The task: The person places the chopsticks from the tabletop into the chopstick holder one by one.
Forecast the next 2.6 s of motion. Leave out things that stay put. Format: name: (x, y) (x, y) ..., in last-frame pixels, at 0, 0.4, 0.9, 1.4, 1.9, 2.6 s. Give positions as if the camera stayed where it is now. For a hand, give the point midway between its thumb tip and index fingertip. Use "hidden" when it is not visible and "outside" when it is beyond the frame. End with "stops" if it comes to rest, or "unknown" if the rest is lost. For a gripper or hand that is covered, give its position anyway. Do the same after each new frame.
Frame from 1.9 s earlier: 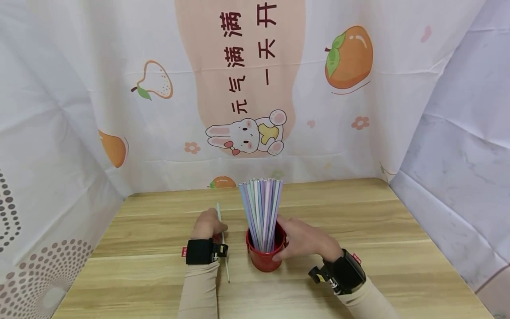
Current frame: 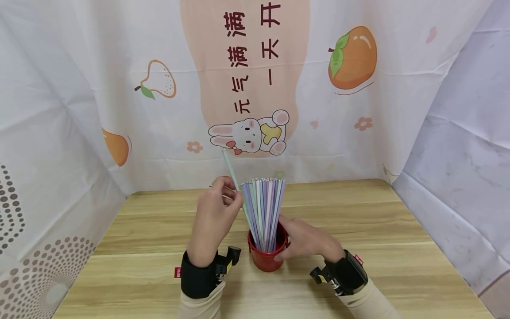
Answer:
pale green chopstick: (241, 198) (254, 207) (261, 216) (262, 220) hidden hidden
left hand: (242, 193) (255, 203) (262, 212) (265, 220) (264, 222) (248, 205)

